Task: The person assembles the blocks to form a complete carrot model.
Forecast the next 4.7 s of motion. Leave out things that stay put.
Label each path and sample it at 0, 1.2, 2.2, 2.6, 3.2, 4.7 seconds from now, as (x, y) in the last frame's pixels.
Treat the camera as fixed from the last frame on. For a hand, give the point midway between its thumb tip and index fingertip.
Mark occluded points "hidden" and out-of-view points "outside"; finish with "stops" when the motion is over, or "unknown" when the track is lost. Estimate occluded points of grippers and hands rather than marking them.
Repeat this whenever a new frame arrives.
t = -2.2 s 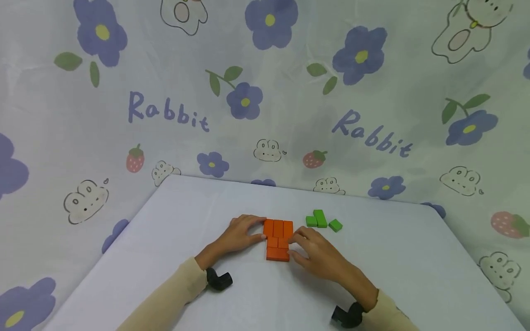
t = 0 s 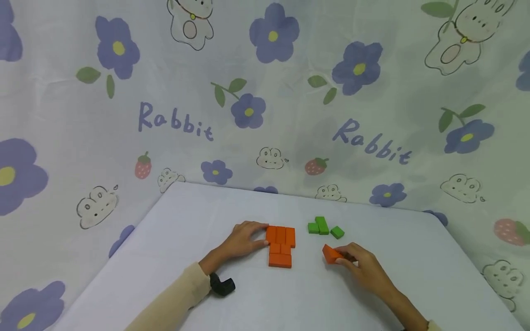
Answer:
orange triangular block: (330, 255) (288, 259) (280, 267) stops
right hand: (332, 260) (287, 264) (279, 272) (279, 272) (279, 272) (319, 231)

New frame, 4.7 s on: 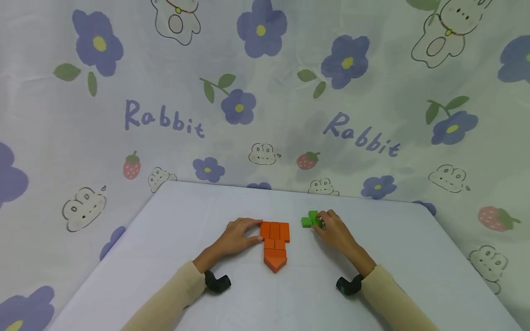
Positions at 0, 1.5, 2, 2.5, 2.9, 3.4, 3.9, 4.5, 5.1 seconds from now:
green rectangular block: (316, 218) (309, 204) (286, 207) (278, 215) stops
right hand: (312, 225) (310, 209) (288, 211) (278, 218) (276, 219) (273, 220) (272, 221) (286, 209) (333, 215)

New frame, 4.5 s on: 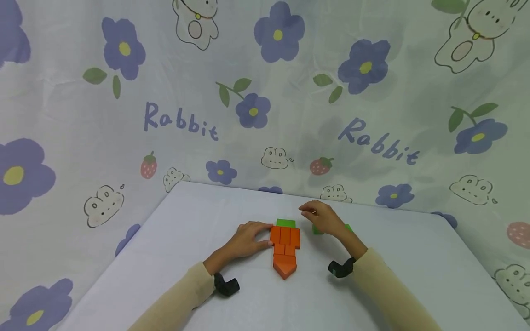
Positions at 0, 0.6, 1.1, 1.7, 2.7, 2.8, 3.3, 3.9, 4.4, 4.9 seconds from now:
small green square block: (348, 228) (348, 228) (346, 228) (345, 225) (300, 213) (297, 213) (297, 216) stops
right hand: (297, 214) (346, 222) (346, 230) (346, 227) (299, 217) (295, 217) (295, 220) (297, 219) (295, 221) (302, 219)

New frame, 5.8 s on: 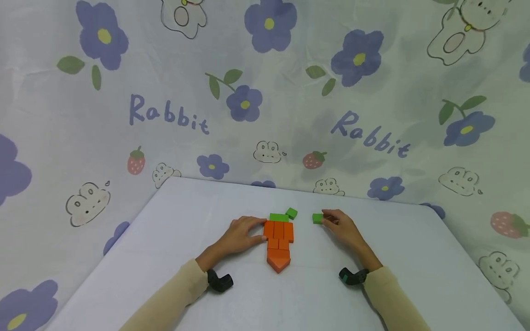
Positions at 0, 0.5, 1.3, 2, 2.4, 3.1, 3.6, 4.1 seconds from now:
small green square block: (318, 218) (317, 219) (317, 218) (317, 218) (315, 213) (288, 199) (274, 200) (269, 208)
right hand: (318, 218) (314, 220) (316, 222) (316, 222) (315, 215) (285, 201) (270, 203) (265, 208)

